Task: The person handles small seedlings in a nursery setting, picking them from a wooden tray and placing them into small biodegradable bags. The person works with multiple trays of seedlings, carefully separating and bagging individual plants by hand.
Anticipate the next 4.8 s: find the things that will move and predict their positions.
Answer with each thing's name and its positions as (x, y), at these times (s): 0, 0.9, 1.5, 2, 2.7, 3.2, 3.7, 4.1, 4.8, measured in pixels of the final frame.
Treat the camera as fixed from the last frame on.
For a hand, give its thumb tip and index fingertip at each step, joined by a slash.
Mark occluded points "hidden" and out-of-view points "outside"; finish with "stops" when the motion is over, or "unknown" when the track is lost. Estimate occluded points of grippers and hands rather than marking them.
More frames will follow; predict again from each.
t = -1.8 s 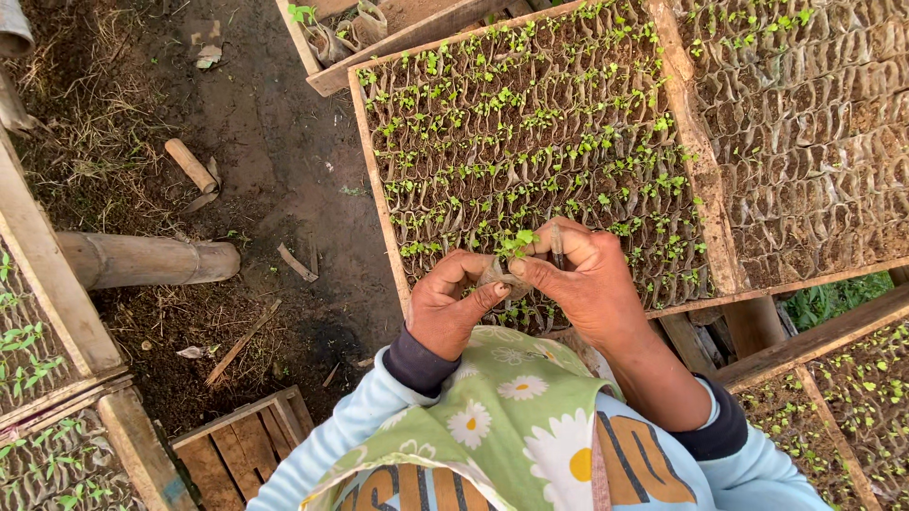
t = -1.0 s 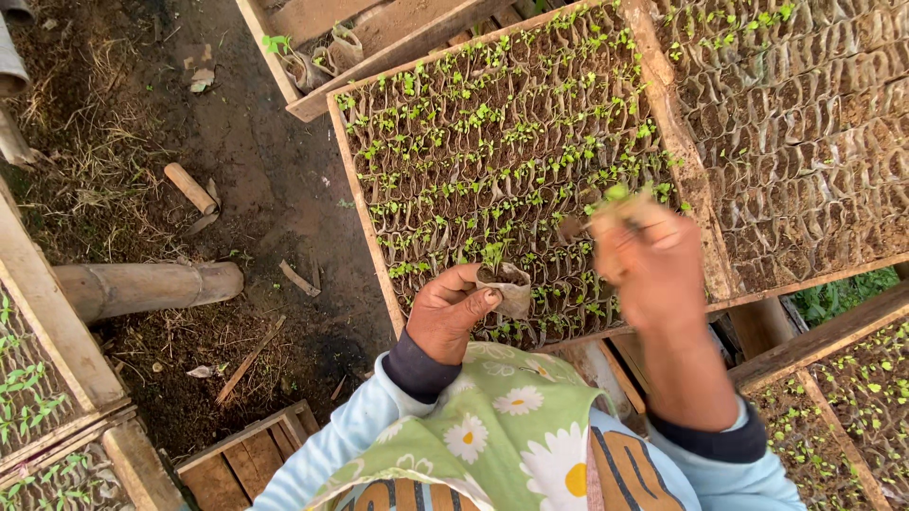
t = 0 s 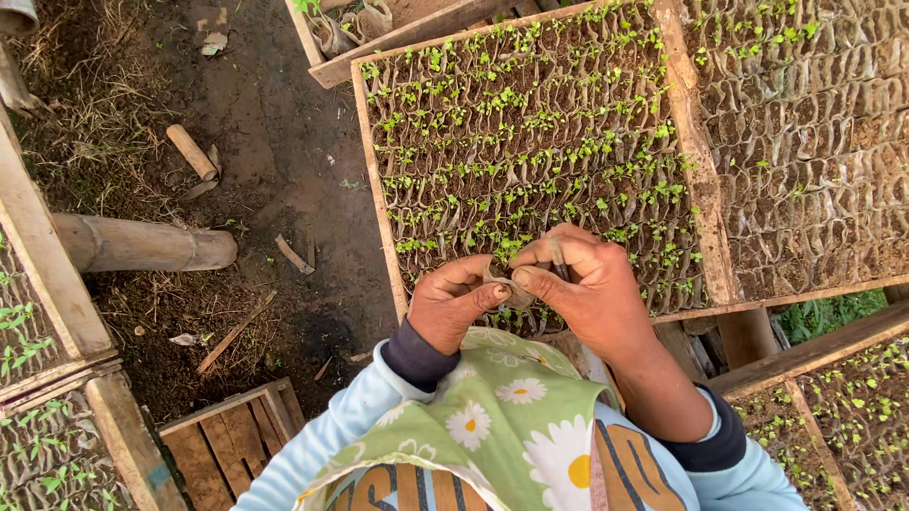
small soil-filled seedling bag: (511, 285) (518, 292) (521, 284) (532, 279) (523, 282) (523, 247) (485, 263) (438, 312) (397, 339)
thin gray planting stick: (560, 261) (560, 246) (738, 186) (722, 202) (572, 236) (786, 156) (573, 288) (485, 345) (427, 383)
left hand: (505, 287)/(501, 261) (512, 291)/(508, 268) (510, 286)/(513, 262) (520, 287)/(521, 259) (516, 284)/(512, 259) (522, 256)/(514, 224) (481, 278)/(469, 236) (440, 328)/(441, 283) (417, 349)/(412, 310)
right hand: (513, 272)/(517, 263) (517, 257)/(522, 260) (698, 179)/(707, 185) (681, 205)/(679, 195) (531, 246)/(529, 245) (760, 174)/(783, 157) (536, 281)/(524, 266) (453, 343)/(443, 323) (408, 369)/(392, 352)

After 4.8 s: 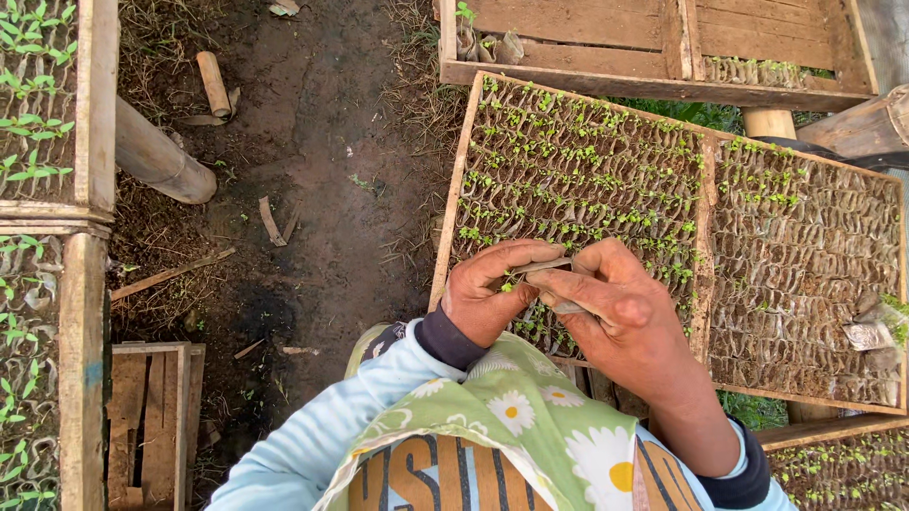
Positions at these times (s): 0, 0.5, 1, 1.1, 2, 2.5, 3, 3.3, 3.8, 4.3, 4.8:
small soil-filled seedling bag: (540, 268) (526, 269) (512, 260) (509, 255) (516, 179) (536, 64) (540, 63) (542, 70) (597, 2) (518, 45) (522, 60)
thin gray planting stick: (568, 307) (571, 290) (551, 281) (567, 269) (556, 130) (551, 73) (557, 81) (559, 85) (541, 54) (530, 34) hidden
left hand: (549, 283)/(551, 252) (527, 280)/(538, 247) (519, 268)/(520, 235) (517, 267)/(515, 226) (510, 202)/(499, 153) (484, 94)/(483, 87) (513, 68)/(508, 62) (515, 59)/(515, 57) (486, 87)/(491, 72) (444, 151)/(444, 140) (452, 151)/(444, 138)
right hand: (552, 292)/(543, 273) (550, 291)/(541, 259) (533, 273)/(522, 252) (542, 261)/(533, 237) (527, 170)/(527, 166) (536, 63)/(540, 58) (548, 78)/(551, 63) (551, 86)/(551, 67) (582, 19)/(596, 15) (529, 63)/(528, 60) (549, 76)/(542, 70)

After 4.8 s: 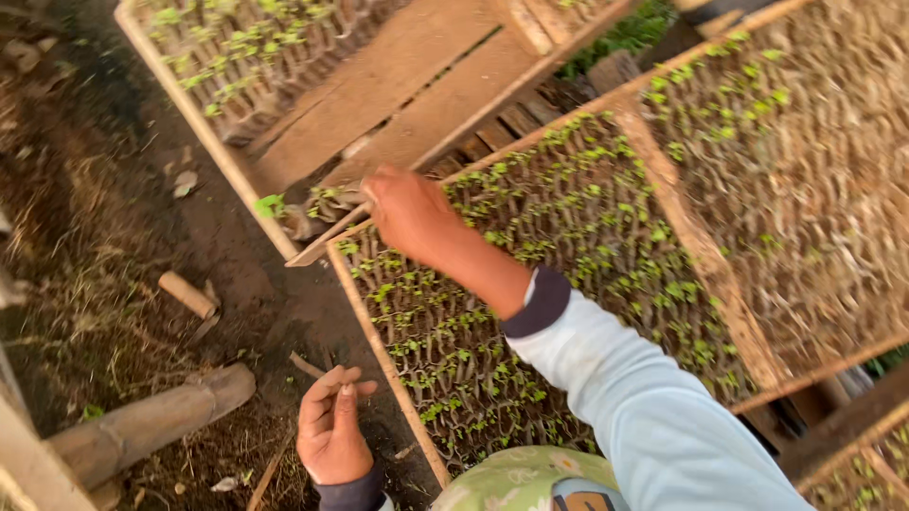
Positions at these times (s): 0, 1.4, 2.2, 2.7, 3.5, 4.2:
thin gray planting stick: hidden (817, 269) (856, 258) (847, 279) (827, 278) (856, 188)
tiny green seedling: hidden (773, 237) (773, 237) (773, 237) (773, 237) (728, 190)
tiny green seedling: hidden (804, 245) (777, 240) (761, 237) stops
left hand: (344, 394)/(332, 373) (693, 319)/(708, 301) (726, 286)/(732, 252) (720, 299)/(722, 269) (806, 289)/(806, 245) (750, 185)/(751, 187)
right hand: (380, 212)/(370, 212) (795, 275)/(795, 272) (848, 264)/(837, 260) (845, 286)/(838, 278) (820, 279)/(815, 272) (849, 186)/(843, 188)

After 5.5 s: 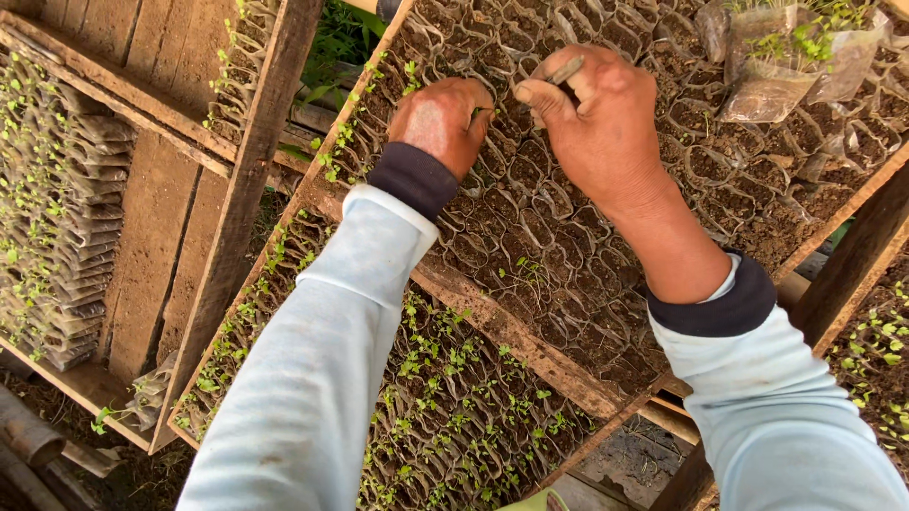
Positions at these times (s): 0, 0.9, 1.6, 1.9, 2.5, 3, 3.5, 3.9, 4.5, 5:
thin gray planting stick: (560, 75) (528, 88) (569, 262) (553, 275) (580, 280) (568, 283) (575, 252) (549, 133) (529, 97) (492, 121)
tiny green seedling: (524, 265) (524, 265) (524, 265) (524, 265) (524, 265) (523, 282) (491, 269) (439, 169) (436, 133) (466, 136)
left hand: (483, 108)/(485, 109) (495, 113)/(496, 114) (494, 270)/(504, 264) (518, 291)/(525, 284) (524, 303)/(514, 265) (529, 285)/(527, 287) (491, 268)/(491, 271) (440, 173)/(432, 191) (437, 142)/(433, 153) (458, 139)/(451, 143)
right hand: (516, 83)/(539, 89) (495, 95)/(520, 106) (574, 281)/(578, 265) (547, 289)/(559, 277) (566, 294)/(564, 285) (551, 293)/(546, 276) (572, 268)/(567, 257) (512, 143)/(519, 146) (489, 112)/(508, 124) (485, 128)/(493, 136)

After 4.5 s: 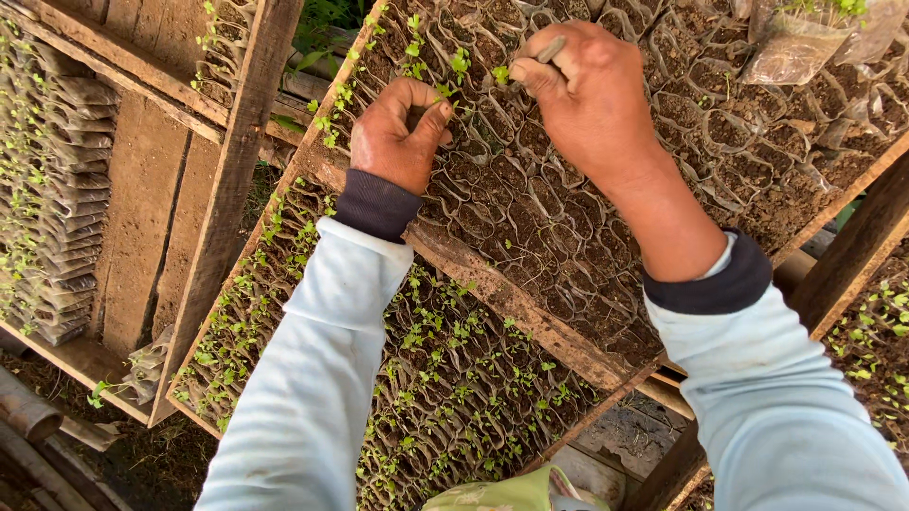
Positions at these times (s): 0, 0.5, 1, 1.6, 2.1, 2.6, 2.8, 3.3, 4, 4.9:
thin gray planting stick: (548, 53) (506, 79) (618, 57) (589, 78) (561, 90) (553, 88) (539, 99) (558, 84) (576, 205) (585, 241)
tiny green seedling: (445, 94) (476, 97) (501, 82) stops
left hand: (445, 104)/(441, 115) (468, 101)/(461, 104) (482, 94)/(500, 77) (466, 90)/(493, 99) (465, 94)/(489, 97) (466, 96)/(492, 97) (475, 98)/(494, 99) (477, 96)/(501, 96) (471, 209)/(482, 199) (506, 247)/(508, 250)
right hand: (504, 68)/(523, 83) (498, 88)/(506, 97) (590, 50)/(581, 63) (558, 70)/(556, 79) (529, 89)/(531, 88) (522, 87)/(525, 92) (514, 98)/(516, 99) (530, 94)/(531, 90) (583, 226)/(588, 221) (558, 244)/(562, 243)

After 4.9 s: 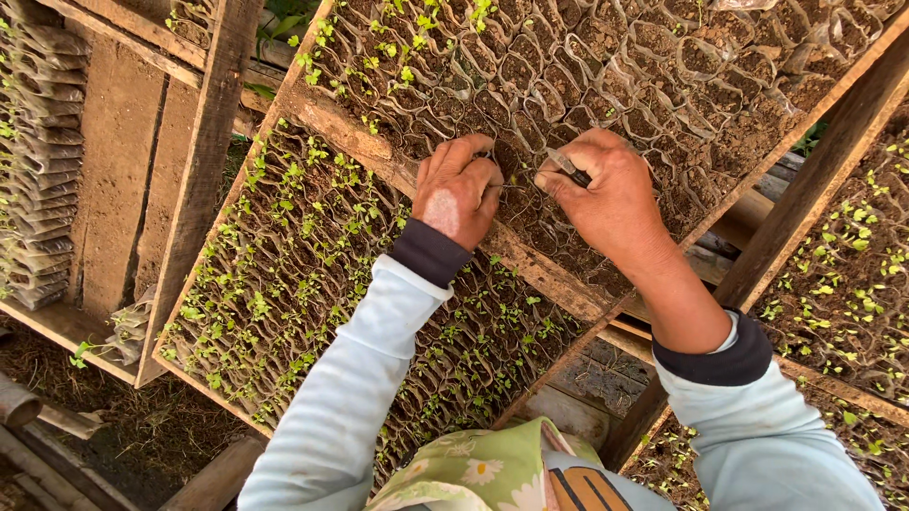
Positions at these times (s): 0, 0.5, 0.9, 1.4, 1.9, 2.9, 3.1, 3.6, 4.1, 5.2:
thin gray planting stick: (568, 168) (554, 186) (541, 191) (531, 158) outside (539, 7) (518, 20) (530, 8) hidden (566, 192)
tiny green sprout: (511, 182) (508, 190) (493, 201) (480, 168) (432, 62) (456, 45) hidden hidden hidden hidden
left hand: (492, 187)/(494, 189) (494, 191)/(494, 195) (492, 200)/(502, 180) (473, 161)/(480, 164) (426, 63)/(426, 62) (452, 51)/(460, 53) (456, 50)/(458, 58) (459, 47)/(467, 49) (448, 79)/(455, 62) (492, 200)/(486, 199)
right hand: (542, 172)/(546, 172) (525, 193)/(527, 186) (523, 195)/(524, 187) (515, 154)/(518, 162) (467, 6)/(481, 9) (502, 11)/(504, 19) (487, 28)/(492, 23) (495, 17)/(504, 20) (530, 2)/(532, 43) (535, 204)/(537, 200)

